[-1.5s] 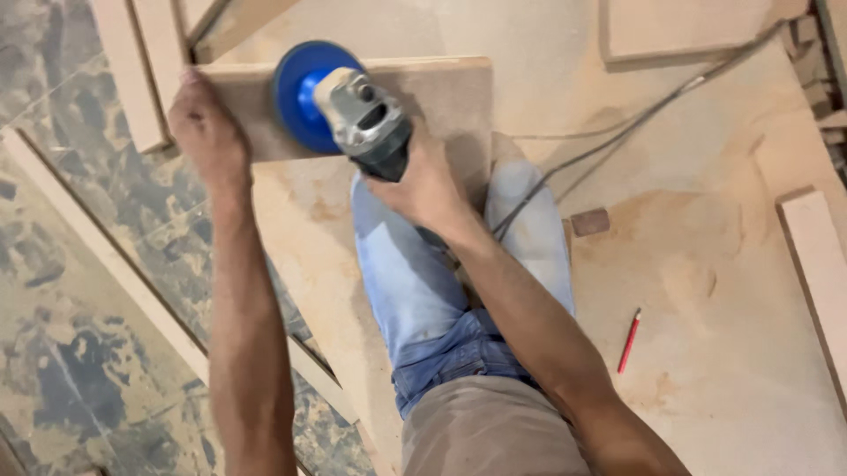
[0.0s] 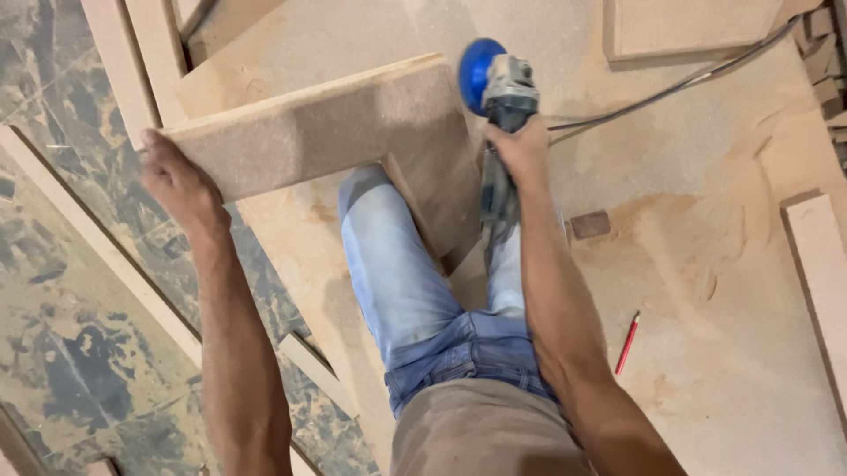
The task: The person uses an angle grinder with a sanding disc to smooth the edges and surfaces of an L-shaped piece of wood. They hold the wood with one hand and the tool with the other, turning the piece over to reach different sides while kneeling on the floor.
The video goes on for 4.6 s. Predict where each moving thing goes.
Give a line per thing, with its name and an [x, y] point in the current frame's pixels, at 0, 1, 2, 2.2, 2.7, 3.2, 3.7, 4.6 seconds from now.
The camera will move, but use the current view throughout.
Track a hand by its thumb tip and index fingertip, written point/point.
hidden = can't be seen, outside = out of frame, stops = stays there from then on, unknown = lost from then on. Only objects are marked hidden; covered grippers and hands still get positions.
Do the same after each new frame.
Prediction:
angle grinder with blue sanding disc: [507, 116] [474, 165] [600, 128] [557, 134] [553, 148] [489, 148] [664, 140] [636, 194]
L-shaped wooden piece: [390, 132] [378, 153] [407, 148] [392, 149] [399, 155] [382, 159] [415, 158] [431, 176]
left hand: [148, 136]/[189, 173] [164, 179]/[192, 205] [169, 174]/[197, 208] [162, 170]/[197, 199] [171, 170]/[204, 202] [171, 181]/[197, 210] [196, 182]/[203, 210] [184, 193]/[204, 203]
right hand: [487, 125]/[510, 116] [465, 200]/[486, 143] [574, 155]/[598, 128] [530, 169]/[559, 128] [525, 170]/[552, 139] [485, 191]/[495, 131] [641, 163]/[665, 136] [616, 209]/[652, 195]

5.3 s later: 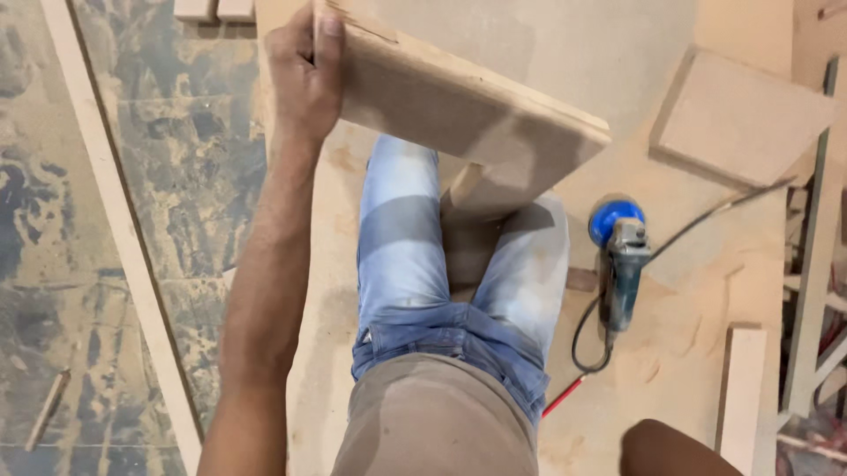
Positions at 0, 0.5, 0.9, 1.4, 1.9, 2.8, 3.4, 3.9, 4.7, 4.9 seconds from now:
angle grinder with blue sanding disc: [625, 262] [625, 262] [625, 262] [625, 262] [625, 262] [625, 262] [625, 262] [625, 262] [674, 264] [687, 208]
L-shaped wooden piece: [487, 139] [480, 137] [463, 132] [420, 122] [452, 102] [458, 155] [419, 153] [432, 183] [437, 163] [430, 166]
left hand: [328, 12]/[333, 38] [322, 15]/[327, 41] [279, 48]/[312, 44] [340, 51]/[316, 44] outside [440, 204]/[472, 144] [390, 182]/[418, 138] [506, 138]/[471, 149] [503, 128]/[483, 147] [494, 138]/[477, 151]
right hand: [695, 259]/[726, 227] [755, 273]/[653, 258] [642, 184]/[542, 167] [429, 119]/[464, 80] [446, 100]/[472, 71] [535, 151]/[530, 147] [560, 143]/[556, 141] [565, 214]/[589, 197] [677, 256]/[672, 255] [679, 199]/[679, 200]

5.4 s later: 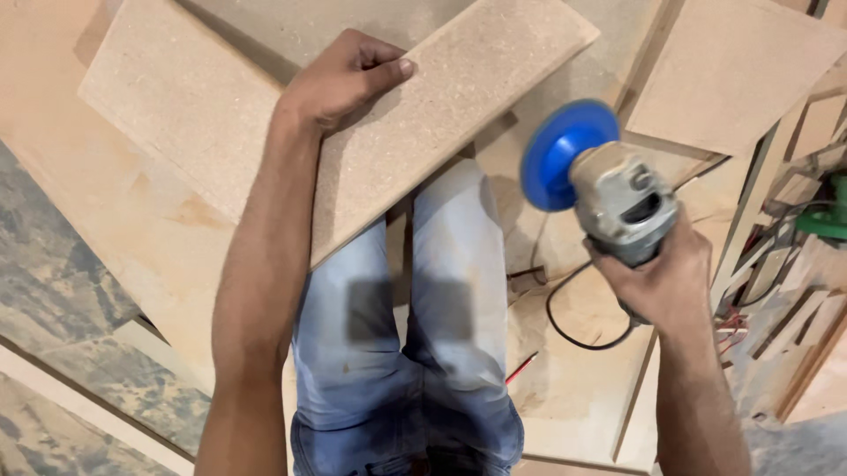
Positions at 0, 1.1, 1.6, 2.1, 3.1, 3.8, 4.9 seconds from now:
angle grinder with blue sanding disc: [627, 222] [713, 126] [554, 181] [657, 119] [554, 166] [555, 161] [696, 89]
L-shaped wooden piece: [322, 152] [329, 164] [336, 148] [331, 147] [330, 143] [337, 136] [330, 152]
left hand: [408, 70]/[409, 81] [416, 74]/[418, 78] [413, 66]/[420, 71] [402, 66]/[408, 64] [398, 58]/[407, 57] [413, 60]/[418, 64] [410, 70]/[413, 73]
right hand: [591, 243]/[642, 197] [662, 150]/[726, 98] [565, 214]/[600, 146] [617, 142]/[681, 93] [574, 199]/[606, 131] [574, 209]/[607, 147] [646, 133]/[697, 90]

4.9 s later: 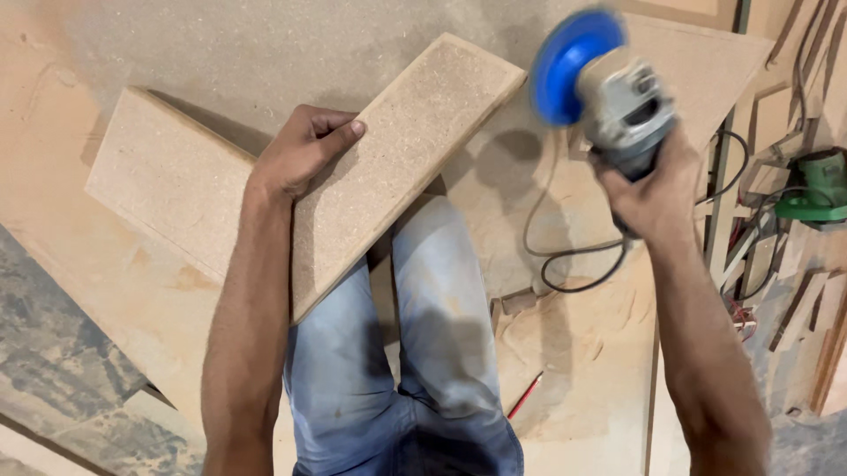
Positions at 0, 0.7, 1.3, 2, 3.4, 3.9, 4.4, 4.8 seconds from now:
angle grinder with blue sanding disc: [627, 126] [625, 143] [594, 184] [610, 151] [597, 190] [585, 207] [591, 200] [622, 206]
L-shaped wooden piece: [298, 212] [297, 221] [289, 224] [297, 219] [285, 232] [287, 222] [282, 204] [263, 197]
left hand: [364, 131]/[370, 131] [363, 142]/[372, 141] [355, 144]/[360, 151] [360, 142]/[368, 142] [436, 187]/[402, 120] [476, 134]/[405, 89] [357, 229]/[344, 156] [313, 225]/[329, 167]
right hand: [589, 168]/[630, 125] [589, 169]/[636, 131] [566, 202]/[584, 176] [586, 173]/[613, 133] [574, 204]/[592, 179] [562, 218]/[578, 200] [570, 212]/[585, 191] [638, 202]/[623, 185]

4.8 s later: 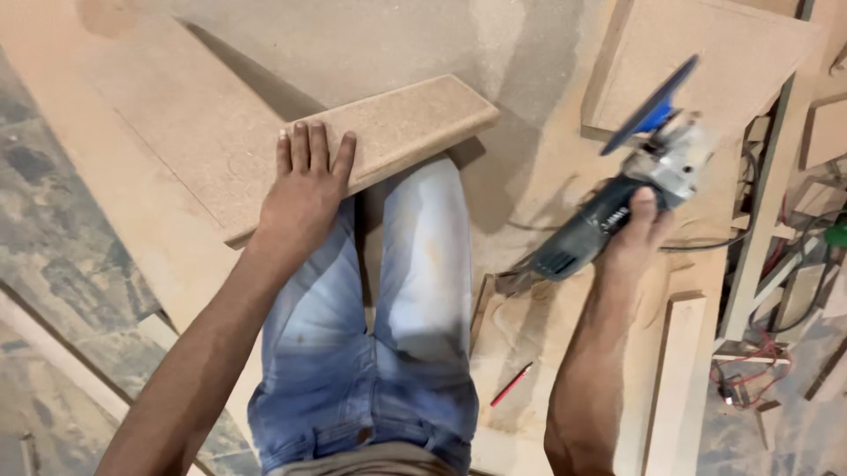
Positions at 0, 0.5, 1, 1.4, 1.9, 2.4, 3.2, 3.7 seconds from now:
angle grinder with blue sanding disc: [629, 193] [634, 244] [553, 238] [429, 243] [717, 165] [447, 232] [497, 238] [621, 195]
L-shaped wooden piece: [281, 152] [274, 173] [250, 177] [253, 172] [258, 169] [256, 170] [253, 179] [260, 185]
left hand: [324, 187]/[345, 132] [299, 222]/[305, 141] [280, 217]/[291, 138] [285, 221]/[295, 136] [290, 216]/[297, 131] [289, 216]/[296, 127] [292, 224]/[298, 148] [298, 227]/[309, 159]
right hand: [645, 188]/[632, 174] [638, 247]/[622, 220] [513, 268]/[570, 242] [439, 291]/[475, 238] [650, 188]/[738, 149] [461, 269]/[494, 220] [481, 280]/[532, 240] [580, 229]/[641, 192]

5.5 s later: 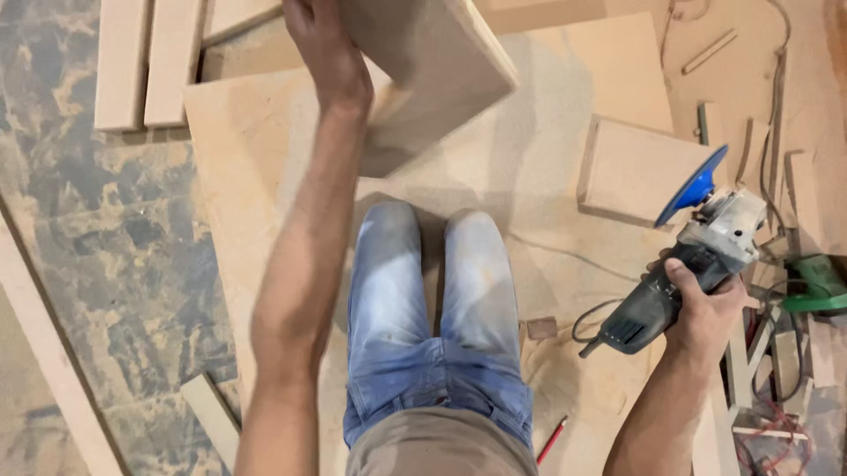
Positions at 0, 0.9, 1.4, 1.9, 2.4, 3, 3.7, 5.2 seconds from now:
angle grinder with blue sanding disc: [693, 259] [702, 252] [711, 174] [644, 168] [553, 122] [431, 123] [363, 125] [360, 138]
L-shaped wooden piece: [421, 73] [440, 128] [461, 84] [448, 120] [436, 111] [409, 130] [432, 114] [439, 115]
left hand: outside [281, 133]/[263, 116] [316, 73]/[293, 63] [290, 96]/[280, 84] [206, 68]/[261, 46] [222, 90]/[282, 76] [225, 104]/[284, 88] [224, 120]/[267, 154]
right hand: [673, 264]/[686, 249] [716, 257]/[696, 227] [722, 184]/[697, 159] [678, 168]/[624, 150] [562, 112]/[541, 106] [418, 158]/[432, 114] [357, 172]/[385, 116] [359, 185]/[373, 108]

